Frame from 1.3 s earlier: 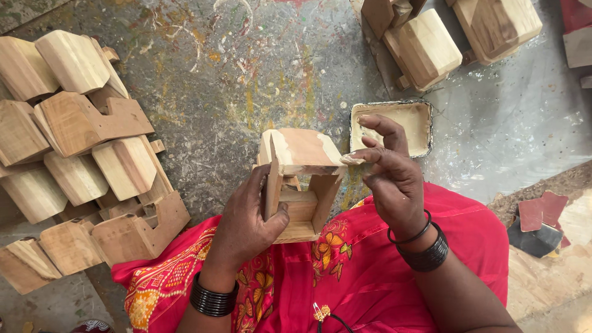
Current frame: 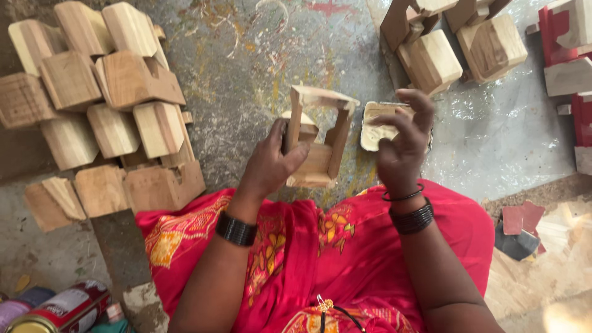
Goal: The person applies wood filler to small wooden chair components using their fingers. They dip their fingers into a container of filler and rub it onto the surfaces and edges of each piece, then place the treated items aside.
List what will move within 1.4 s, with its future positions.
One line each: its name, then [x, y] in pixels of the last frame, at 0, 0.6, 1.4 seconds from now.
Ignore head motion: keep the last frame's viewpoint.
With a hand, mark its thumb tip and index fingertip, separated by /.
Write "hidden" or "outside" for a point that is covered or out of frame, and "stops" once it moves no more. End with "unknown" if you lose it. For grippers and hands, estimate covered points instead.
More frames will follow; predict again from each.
small wooden chair piece: [319, 137] [306, 117] [329, 122]
left hand: [305, 146]/[294, 125] [309, 133]/[286, 113] [337, 145]/[318, 120]
right hand: [388, 142]/[375, 121] [419, 171]/[413, 152] [412, 160]/[411, 142]

